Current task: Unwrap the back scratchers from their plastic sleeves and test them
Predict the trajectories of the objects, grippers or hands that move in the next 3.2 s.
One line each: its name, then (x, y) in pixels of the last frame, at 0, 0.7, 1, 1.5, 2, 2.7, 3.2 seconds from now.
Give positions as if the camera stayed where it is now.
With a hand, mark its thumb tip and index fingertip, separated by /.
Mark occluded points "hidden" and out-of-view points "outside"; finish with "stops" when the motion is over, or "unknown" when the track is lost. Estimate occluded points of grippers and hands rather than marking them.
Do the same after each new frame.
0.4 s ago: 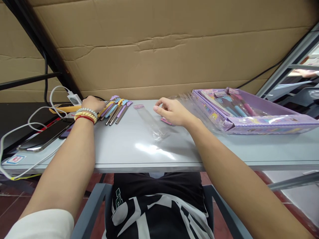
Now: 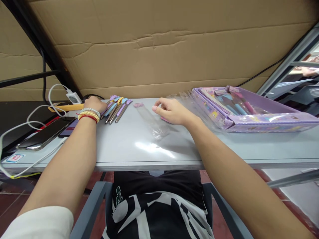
clear plastic sleeve with pink label: (150, 121) (150, 121) (150, 121) (150, 123) (148, 122) (139, 156) (145, 159)
left hand: (105, 109)/(102, 109) (109, 96)/(108, 96) (143, 108)/(142, 107) (146, 115)/(146, 111) (144, 117)/(145, 116) (149, 119)/(150, 112) (150, 124)/(153, 113)
right hand: (151, 108)/(155, 112) (156, 99)/(161, 108) (172, 92)/(168, 97) (158, 121)/(163, 120) (166, 145)/(160, 132) (155, 122)/(152, 115) (159, 120)/(152, 112)

